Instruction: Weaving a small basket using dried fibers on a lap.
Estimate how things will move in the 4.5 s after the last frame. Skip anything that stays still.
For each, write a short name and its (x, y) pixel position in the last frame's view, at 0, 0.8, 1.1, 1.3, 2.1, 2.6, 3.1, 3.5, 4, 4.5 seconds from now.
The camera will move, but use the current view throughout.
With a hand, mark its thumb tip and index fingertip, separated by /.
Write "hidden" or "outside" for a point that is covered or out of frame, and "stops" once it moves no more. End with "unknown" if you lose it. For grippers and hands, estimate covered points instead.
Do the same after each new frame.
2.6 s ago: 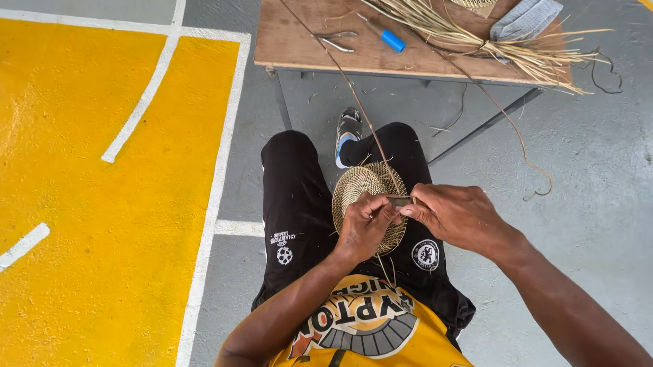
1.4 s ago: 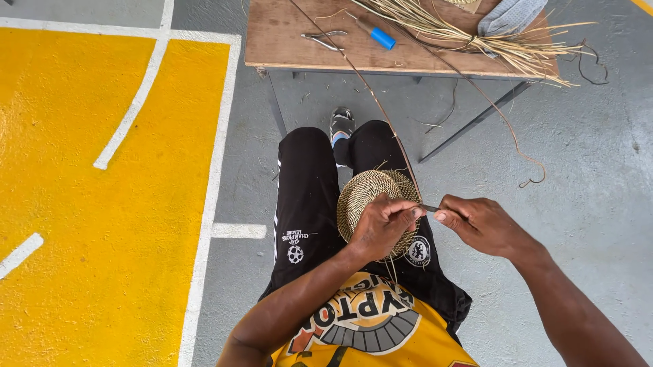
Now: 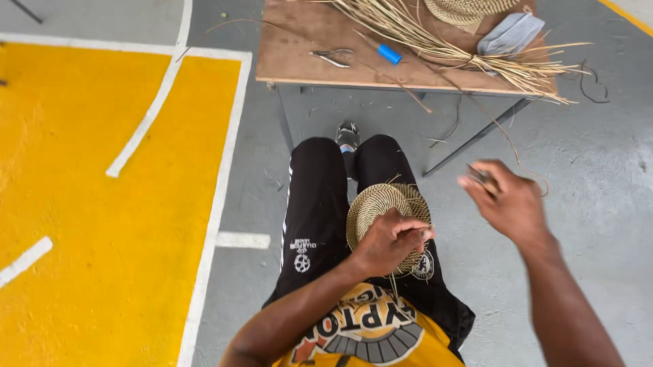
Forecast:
small woven basket: (388, 226) (387, 222) (362, 201) (369, 203) (371, 208) (369, 234) (372, 254) (358, 240) (357, 249) (345, 248)
small wooden-handled knife: (484, 179) (310, 14) (400, 121) (392, 172) (391, 161) (399, 176) (390, 173) (385, 166) (362, 170) (393, 190)
left hand: (427, 231)/(432, 233) (423, 242)/(428, 240) (361, 186)/(369, 180) (366, 179)/(375, 173) (354, 230)/(356, 221) (329, 224)/(339, 240) (326, 224)/(335, 239) (318, 219)/(327, 237) (327, 233)/(330, 249) (308, 228)/(311, 244)
right hand: (461, 182)/(475, 168) (309, 27)/(315, 19) (375, 128)/(370, 129) (372, 182)/(368, 168) (373, 171)/(378, 168) (386, 205)/(370, 196) (376, 195)/(362, 200) (372, 183)/(361, 195) (346, 184)/(354, 203) (391, 192)/(387, 186)

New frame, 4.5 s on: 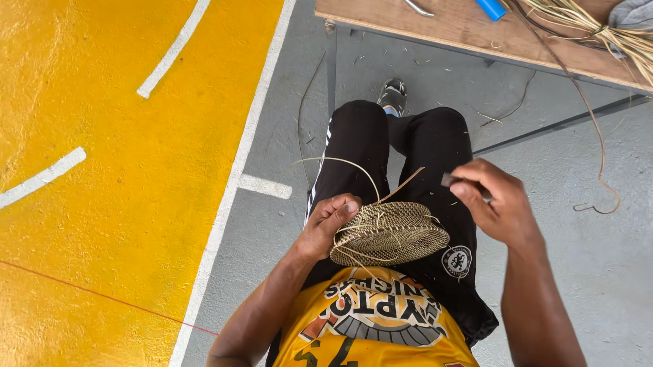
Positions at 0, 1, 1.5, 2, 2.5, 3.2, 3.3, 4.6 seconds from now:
small woven basket: (389, 234) (383, 246) (385, 247) (380, 244) (387, 253) (385, 250) (385, 252) (383, 264)
small wooden-handled knife: (461, 186) (404, 200) (411, 202) (445, 192) (419, 168) (416, 204) (408, 204) (402, 230)
left hand: (353, 206)/(353, 223) (348, 199)/(349, 220) (351, 201)/(352, 220) (338, 201)/(348, 211) (358, 205)/(355, 220) (352, 204)/(354, 216) (354, 206)/(349, 223) (358, 224)/(346, 238)
right hand: (460, 189)/(454, 179) (407, 216)/(384, 187) (413, 216)/(394, 192) (433, 200)/(434, 165) (400, 176)/(399, 184) (417, 206)/(407, 180) (415, 208)/(394, 180) (412, 240)/(397, 216)

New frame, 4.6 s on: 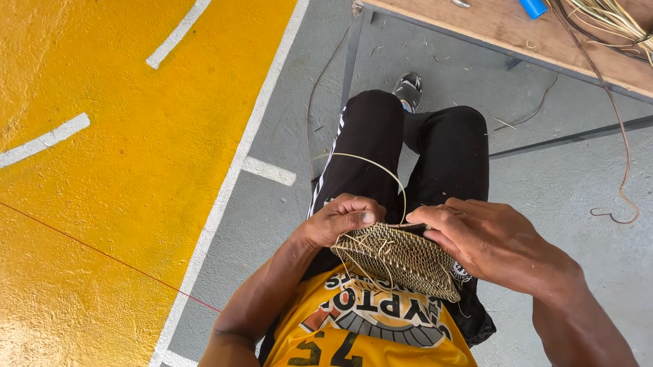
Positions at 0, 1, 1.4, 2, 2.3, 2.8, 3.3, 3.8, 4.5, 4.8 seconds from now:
small woven basket: (396, 261) (396, 257) (397, 255) (398, 249) (397, 250) (397, 248) (396, 249) (401, 252) (393, 244) (394, 248)
small wooden-handled knife: (420, 228) (422, 221) (424, 220) (431, 209) (424, 209) (425, 208) (427, 209) (433, 215) (454, 202) (425, 208)
left hand: (373, 217)/(359, 230) (372, 211)/(366, 227) (373, 209)/(369, 226) (373, 201)/(364, 217) (374, 199)/(367, 217) (372, 199)/(364, 217) (371, 200)/(363, 217) (372, 206)/(362, 223) (365, 197)/(361, 213) (369, 199)/(363, 217)
right hand: (429, 239)/(416, 213) (425, 229)/(416, 211) (430, 232)/(429, 204) (433, 219)/(422, 188) (428, 221)/(420, 194) (427, 221)/(413, 194) (428, 222)/(416, 195) (434, 227)/(432, 196) (457, 211)/(452, 165) (425, 220)/(415, 191)

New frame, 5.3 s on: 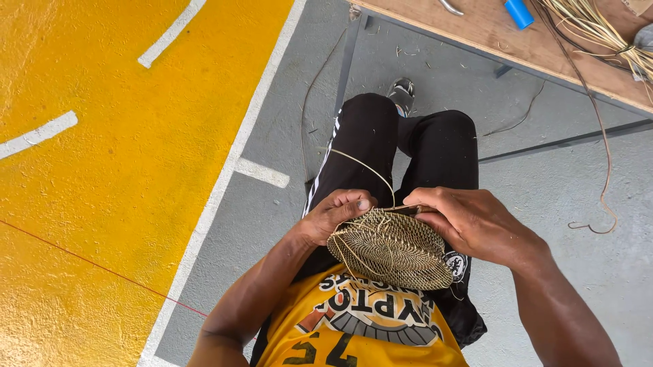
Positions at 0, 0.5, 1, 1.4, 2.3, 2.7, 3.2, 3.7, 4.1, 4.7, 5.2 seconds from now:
small woven basket: (390, 250) (390, 250) (391, 246) (390, 246) (390, 247) (391, 248) (391, 249) (391, 248) (392, 246) (397, 235) (395, 234)
small wooden-handled knife: (418, 210) (422, 209) (425, 206) (421, 206) (420, 207) (422, 208) (423, 209) (427, 208) (433, 207) (439, 191) (427, 188)
left hand: (367, 201)/(359, 219) (366, 201)/(358, 218) (368, 198)/(359, 215) (366, 198)/(358, 216) (365, 199)/(358, 216) (366, 199)/(361, 216) (367, 200)/(360, 217) (365, 201)/(360, 216) (366, 200)/(361, 217) (373, 183)/(374, 199) (371, 183)/(372, 197)
right hand: (418, 222)/(409, 200) (421, 220)/(414, 196) (425, 218)/(418, 187) (425, 219)/(416, 190) (421, 220)/(413, 192) (423, 221)/(414, 192) (422, 219)/(417, 192) (429, 219)/(432, 187) (436, 215)/(438, 185) (441, 201)/(445, 160) (426, 198)/(428, 171)

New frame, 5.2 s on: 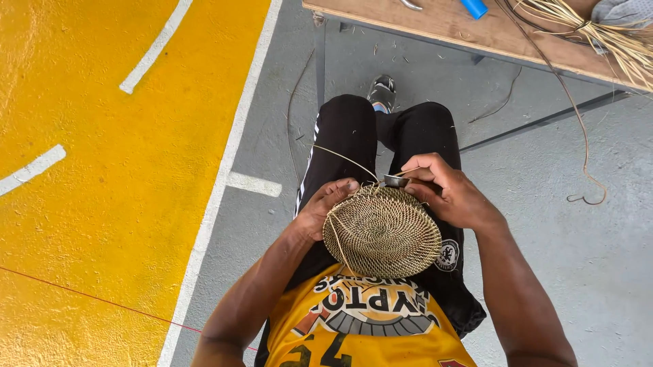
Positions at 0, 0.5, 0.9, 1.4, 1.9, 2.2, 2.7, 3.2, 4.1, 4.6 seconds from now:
small wooden-handled knife: (408, 182) (412, 181) (417, 181) (532, 146) (415, 188) (420, 184) (429, 183) (507, 156) (404, 193) (415, 183)
left hand: (353, 184)/(356, 197) (353, 184)/(357, 195) (355, 186)/(358, 198) (337, 183)/(339, 194) (359, 190)/(354, 205) (356, 190)/(352, 206) (355, 191)/(349, 209) (340, 187)/(340, 202) (352, 190)/(353, 202) (348, 189)/(346, 204)
right hand: (409, 192)/(408, 166) (414, 187)/(414, 161) (417, 186)/(416, 161) (520, 143)/(522, 126) (416, 198)/(418, 171) (422, 191)/(423, 169) (429, 191)/(424, 170) (508, 165)/(512, 141) (406, 203)/(400, 179) (417, 191)/(415, 169)

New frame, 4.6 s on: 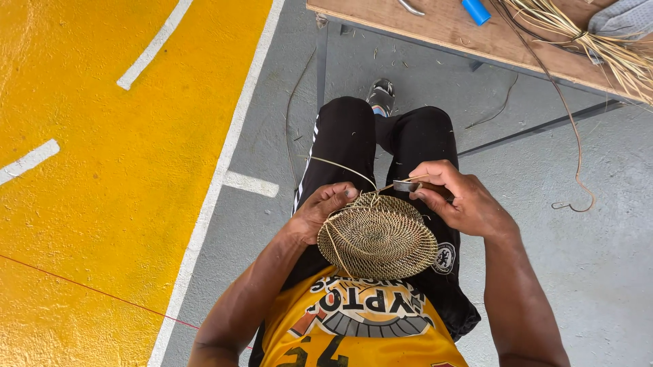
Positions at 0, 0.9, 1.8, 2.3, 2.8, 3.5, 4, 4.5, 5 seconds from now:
small woven basket: (377, 236) (373, 236) (375, 236) (374, 237) (368, 235) (371, 238) (362, 206) (396, 184) (386, 226)
small wooden-handled knife: (417, 187) (407, 188) (415, 184) (426, 180) (434, 174) (425, 180) (529, 160) (477, 164) (416, 189)
left hand: (351, 191)/(348, 206) (348, 191)/(344, 206) (348, 192)/(345, 207) (347, 194)/(344, 207) (339, 189)/(340, 202) (342, 195)/(343, 208) (322, 177)/(320, 194) (370, 178)/(364, 190) (358, 185)/(360, 199)
right hand: (420, 195)/(418, 172) (409, 196)/(406, 171) (416, 192)/(411, 174) (424, 188)/(418, 168) (435, 180)/(432, 150) (422, 189)/(415, 169) (529, 148)/(538, 127) (485, 162)/(472, 152) (419, 201)/(403, 167)

